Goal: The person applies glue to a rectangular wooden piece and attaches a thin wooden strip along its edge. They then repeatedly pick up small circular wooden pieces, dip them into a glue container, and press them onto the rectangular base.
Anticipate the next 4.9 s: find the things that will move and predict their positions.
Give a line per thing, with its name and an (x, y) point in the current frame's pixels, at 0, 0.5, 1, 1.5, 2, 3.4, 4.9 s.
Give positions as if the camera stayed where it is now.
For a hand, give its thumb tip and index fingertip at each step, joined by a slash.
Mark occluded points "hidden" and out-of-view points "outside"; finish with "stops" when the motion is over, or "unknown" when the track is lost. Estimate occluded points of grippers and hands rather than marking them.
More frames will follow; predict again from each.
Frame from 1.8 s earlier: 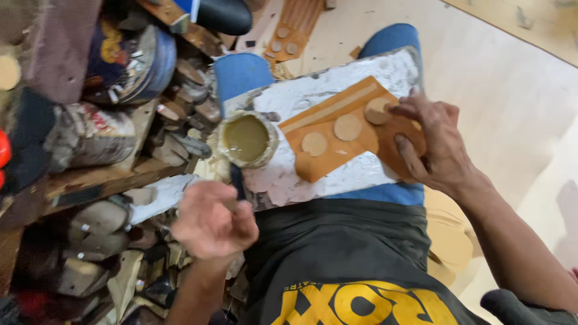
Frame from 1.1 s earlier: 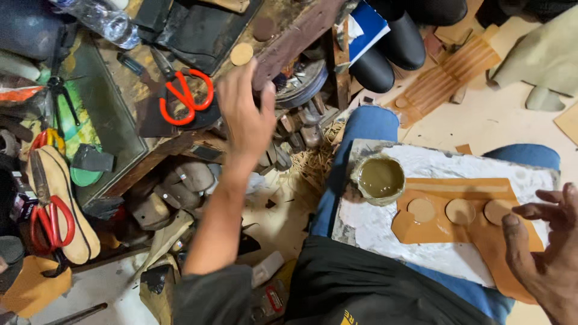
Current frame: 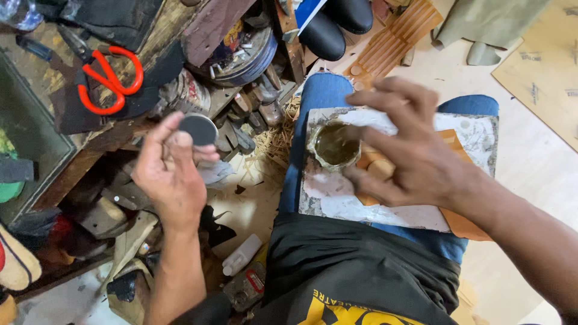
orange-brown leather base piece: (424, 176) (424, 176) (424, 176) (475, 172) (454, 172) (453, 169) (457, 171)
small tan disc with black underside: (198, 130) (247, 150) (445, 210) (466, 194) (457, 194) (460, 191) (470, 197)
left hand: (182, 138)/(182, 116) (232, 156)/(224, 145) (429, 211)/(434, 199) (455, 193)/(461, 182) (436, 229)/(447, 206) (430, 221)/(431, 200) (433, 225)/(439, 198)
right hand: (345, 172)/(349, 143) (360, 164)/(377, 163) (577, 168)/(542, 169) (472, 223)/(481, 188) (457, 219)/(464, 191) (448, 220)/(440, 189) (478, 194)/(485, 200)

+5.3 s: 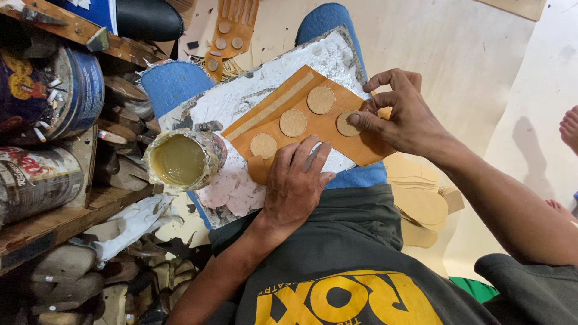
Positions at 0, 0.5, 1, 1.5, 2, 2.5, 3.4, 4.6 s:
orange-brown leather base piece: (304, 124) (305, 124) (304, 124) (305, 125) (304, 126) (292, 129) (300, 120) (318, 125)
left hand: (335, 170)/(328, 143) (338, 173)/(340, 141) (349, 178)/(345, 135) (372, 180)/(352, 132) (321, 198)/(316, 179) (286, 204)/(267, 170) (299, 164)/(261, 121) (293, 111)/(280, 107)
right hand: (351, 118)/(366, 121) (354, 119)/(366, 121) (354, 123)/(367, 123) (354, 108)/(387, 60) (309, 119)/(340, 40) (304, 116)/(311, 46) (285, 159)/(270, 98) (381, 145)/(425, 92)

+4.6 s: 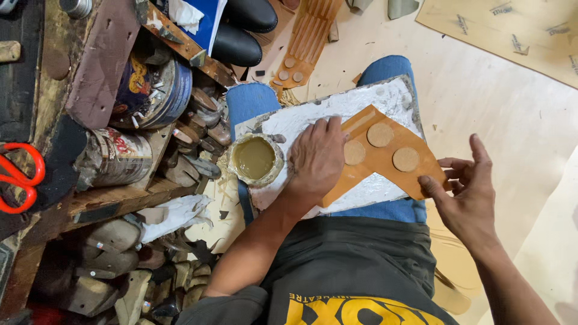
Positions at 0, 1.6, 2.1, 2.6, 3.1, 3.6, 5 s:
orange-brown leather base piece: (366, 153) (337, 151) (337, 151) (337, 151) (345, 139) stops
small tan disc with black underside: (406, 160) (331, 126) (331, 126) (350, 121) (363, 118) stops
right hand: (425, 180)/(474, 139) (270, 206)/(260, 164) (260, 190)/(258, 160) (295, 168)/(304, 159) (392, 129)/(370, 104) (386, 119)/(361, 103) (377, 129)/(362, 125)

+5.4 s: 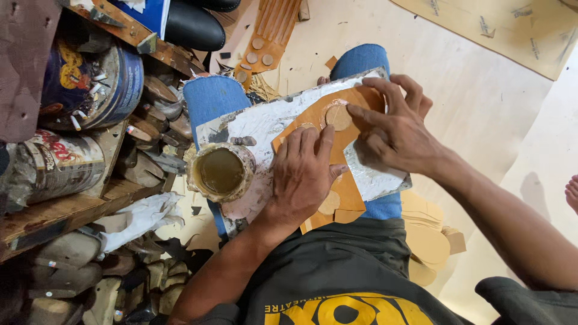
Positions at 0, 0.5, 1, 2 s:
left hand: (350, 165)/(330, 128) (335, 179)/(321, 152) (333, 180)/(320, 152) (326, 178)/(319, 154)
right hand: (372, 136)/(346, 109) (340, 160)/(344, 133) (326, 152)/(325, 133) (340, 147)/(333, 111)

